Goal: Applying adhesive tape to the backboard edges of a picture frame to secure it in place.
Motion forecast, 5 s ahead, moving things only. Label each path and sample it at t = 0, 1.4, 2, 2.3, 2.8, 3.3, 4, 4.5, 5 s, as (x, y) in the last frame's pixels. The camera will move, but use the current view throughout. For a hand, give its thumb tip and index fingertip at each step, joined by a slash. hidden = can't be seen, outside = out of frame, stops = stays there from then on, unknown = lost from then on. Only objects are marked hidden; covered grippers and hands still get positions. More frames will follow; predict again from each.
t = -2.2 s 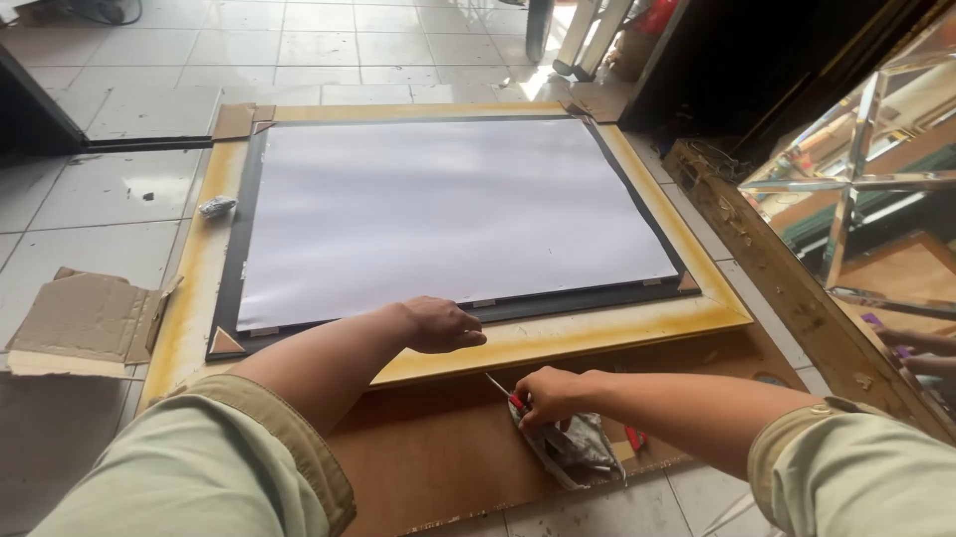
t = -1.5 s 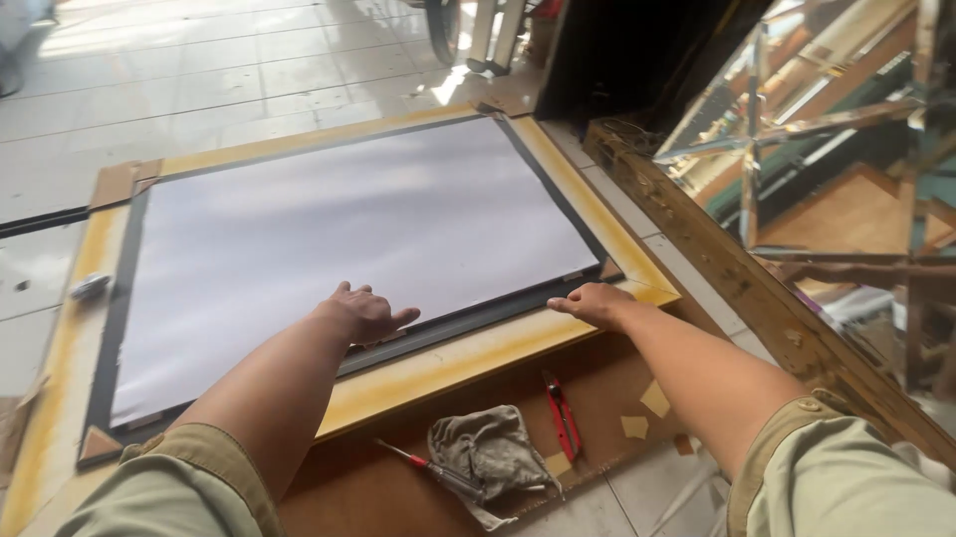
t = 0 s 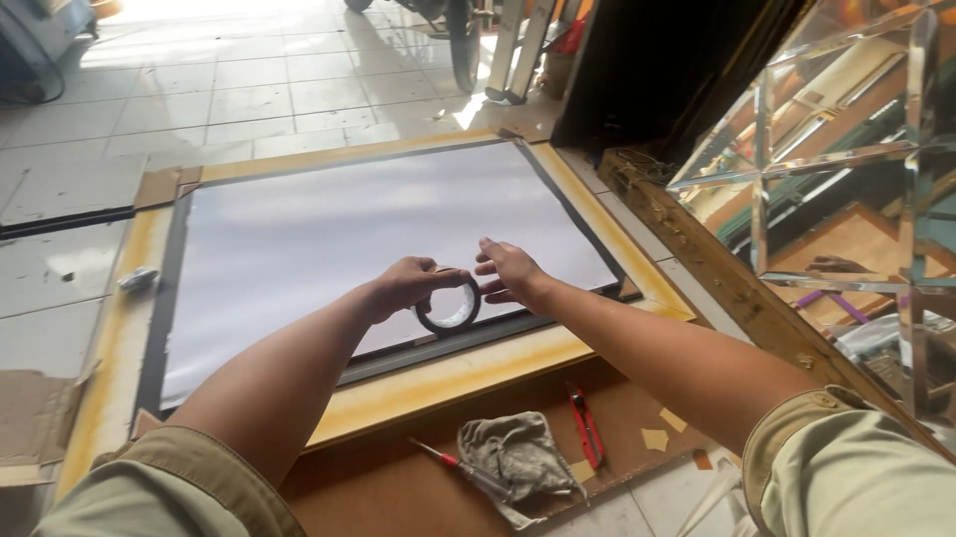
roll of brown tape: (448, 301) (343, 319) (298, 305) (327, 299) (364, 314) (477, 271) (424, 261) (98, 327) outside
gray cleaning rag: (512, 459) (463, 293) (532, 280) (397, 378) (559, 359) (498, 356) (599, 278) (296, 366) (55, 536)
left hand: (468, 277)/(443, 290) (340, 297)/(336, 308) (287, 283)/(287, 301) (317, 277)/(313, 300) (362, 287)/(357, 302) (475, 253)/(473, 266) (416, 243)/(415, 255) (86, 317)/(87, 332) outside
right hand: (481, 237)/(477, 258) (426, 316)/(449, 290) (538, 277)/(527, 260) (372, 421)/(373, 371) (571, 380)/(541, 359) (502, 408)/(480, 374) (559, 294)/(580, 274) (293, 427)/(280, 388) outside

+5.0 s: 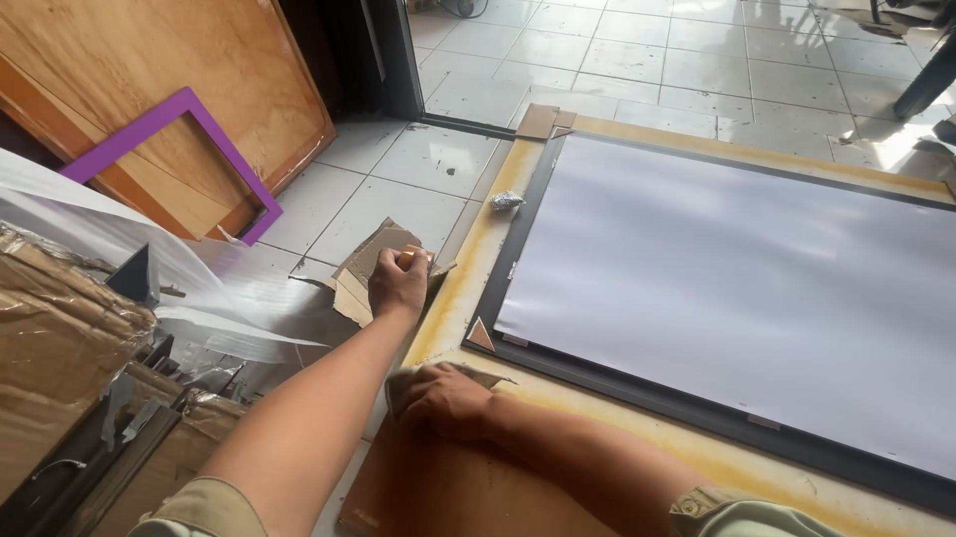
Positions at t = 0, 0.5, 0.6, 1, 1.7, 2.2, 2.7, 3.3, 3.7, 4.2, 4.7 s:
roll of brown tape: (414, 261) (557, 292) (631, 311) (720, 364) (739, 373) (760, 365) (736, 344) (767, 367) (765, 357) (768, 358) (755, 354)
gray cleaning rag: (433, 388) (573, 514) outside outside outside outside outside hidden hidden hidden hidden
left hand: (421, 252)/(410, 263) (579, 286)/(566, 279) (638, 318)/(632, 298) (722, 387)/(730, 349) (727, 399)/(739, 363) (752, 398)/(780, 369) (715, 391)/(744, 352) (764, 384)/(774, 368) (775, 383)/(779, 366) (779, 372)/(800, 355) (760, 324)/(770, 350)
right hand: (409, 422)/(400, 428) (588, 525)/(559, 505) (621, 491)/(624, 498) (801, 342)/(777, 331) (748, 366)/(746, 328) (754, 393)/(764, 319) (754, 373)/(751, 335) (750, 416)/(773, 308) (739, 401)/(771, 311) (750, 384)/(760, 312) (756, 369)/(763, 319)

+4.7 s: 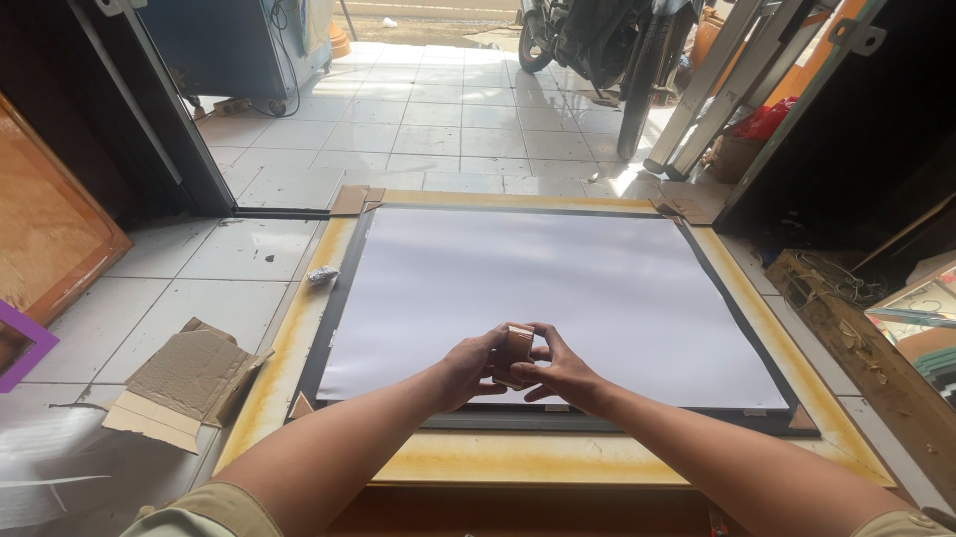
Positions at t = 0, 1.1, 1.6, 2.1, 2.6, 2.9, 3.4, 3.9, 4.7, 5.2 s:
roll of brown tape: (514, 355) (519, 387) (528, 388) (531, 392) (519, 381) (495, 384) (517, 377) (521, 386) (499, 388) (487, 384)
left hand: (508, 330)/(527, 348) (488, 311)/(523, 330) (496, 313)/(531, 330) (498, 317)/(535, 337) (499, 299)/(530, 328) (483, 300)/(512, 333) (497, 299)/(531, 328) (490, 309)/(524, 332) (482, 303)/(518, 338) (472, 302)/(509, 340)
right hand: (505, 366)/(521, 326) (531, 310)/(523, 320) (536, 309)/(527, 321) (540, 310)/(530, 326) (524, 328)/(516, 316) (523, 350)/(505, 315) (526, 317)/(511, 312) (534, 319)/(522, 326) (509, 342)/(501, 312) (504, 323)/(506, 300)

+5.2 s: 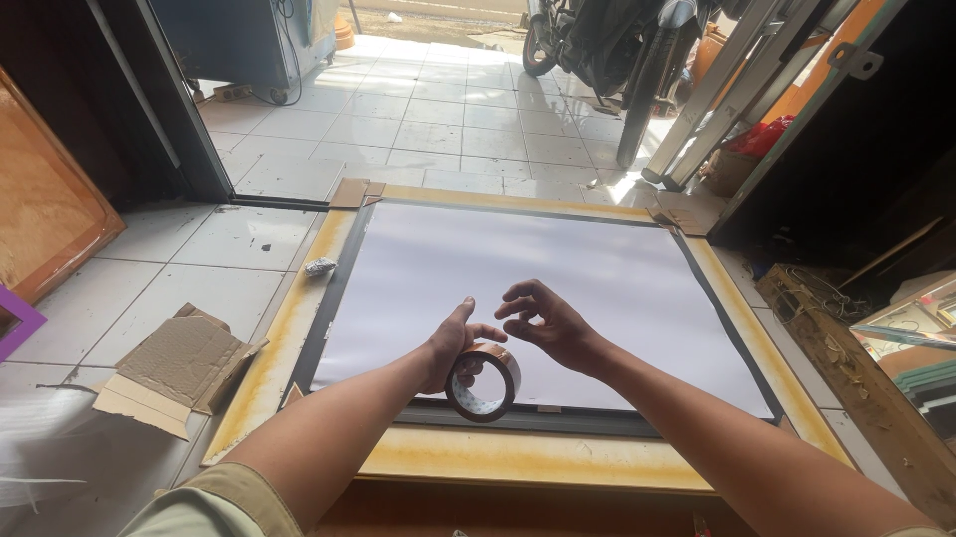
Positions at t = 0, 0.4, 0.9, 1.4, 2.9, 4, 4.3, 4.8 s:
roll of brown tape: (482, 382) (485, 389) (472, 384) (478, 388) (474, 387) (485, 372) (486, 378) (485, 363)
left hand: (471, 300)/(506, 340) (481, 302)/(515, 344) (468, 299)/(501, 342) (475, 304)/(507, 347) (482, 298)/(507, 346) (474, 295)/(512, 338) (474, 301)/(513, 344) (465, 280)/(497, 324)
right hand: (502, 322)/(505, 299) (501, 350)/(493, 324) (499, 335)/(494, 308) (493, 346)/(493, 333) (501, 354)/(486, 325) (505, 325)/(496, 314) (506, 326)/(492, 320) (510, 327)/(505, 322)

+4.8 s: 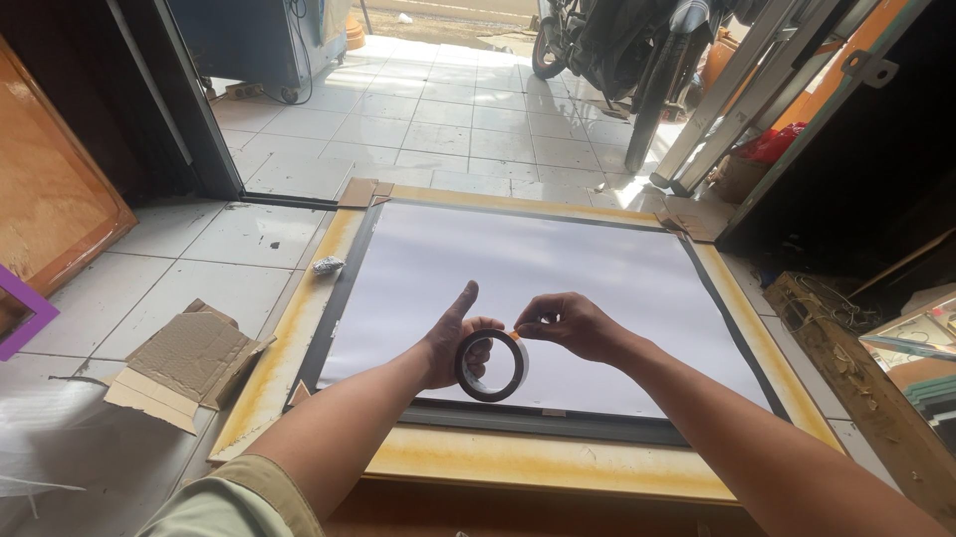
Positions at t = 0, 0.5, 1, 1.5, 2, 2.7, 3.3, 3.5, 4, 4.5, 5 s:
roll of brown tape: (491, 365) (487, 330) (473, 353) (530, 349) (472, 364) (497, 347) (523, 351) (527, 346) (532, 360) (512, 348) (503, 336)
strip of brown tape: hidden hidden hidden hidden (538, 298) (571, 362) (548, 373) (546, 370) (565, 365) (548, 343) hidden
left hand: (473, 283)/(504, 327) (498, 291)/(490, 319) (455, 336)/(455, 365) (532, 344)/(510, 341) (498, 341)/(479, 369) (501, 390)/(507, 370) (533, 382)/(524, 382) (533, 382)/(528, 380) (541, 394)/(546, 385) (530, 376)/(531, 365) (517, 361)/(521, 355)
right hand: (517, 331)/(512, 325) (527, 314)/(528, 313) (523, 296)/(524, 298) (535, 282)/(533, 281) (589, 251)/(584, 253) (530, 321)/(541, 308) (529, 312)/(513, 314) (543, 304)/(519, 306) (540, 312)/(525, 324) (527, 361)/(526, 332) (524, 355)/(524, 347)

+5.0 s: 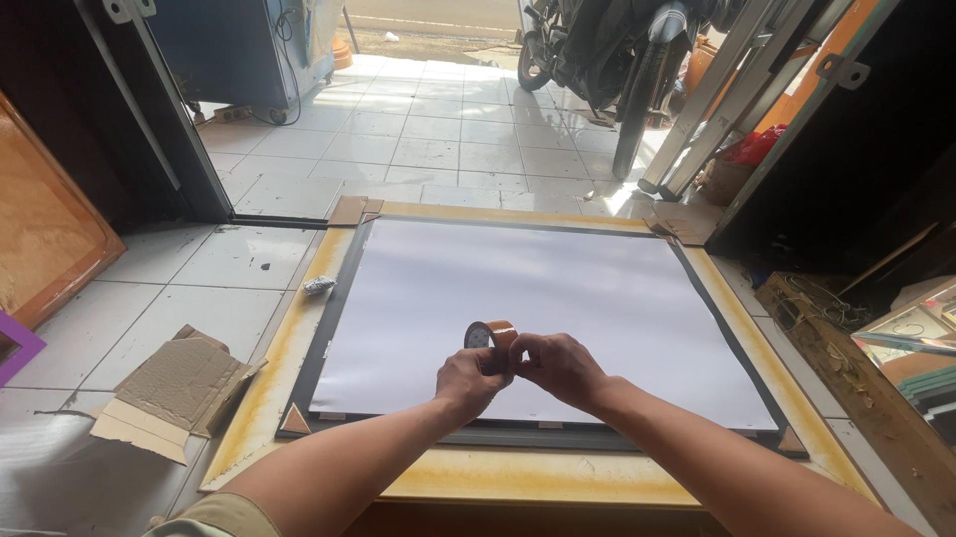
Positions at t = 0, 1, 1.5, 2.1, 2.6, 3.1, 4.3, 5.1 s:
roll of brown tape: (491, 348) (499, 348) (501, 348) (509, 352) (497, 360) (521, 363) (504, 382) (487, 373)
left hand: (506, 372)/(510, 365) (511, 370)/(517, 363) (510, 374)/(515, 367) (525, 371)/(526, 365) (517, 356)/(510, 358) (523, 392)/(529, 368) (516, 368)/(501, 385) (501, 367)/(488, 370)
right hand: (514, 365)/(514, 357) (519, 360)/(516, 332) (518, 361)/(517, 327) (525, 332)/(521, 331) (527, 315)/(521, 331) (534, 304)/(533, 324) (547, 280)/(561, 271) (600, 280)/(620, 276)

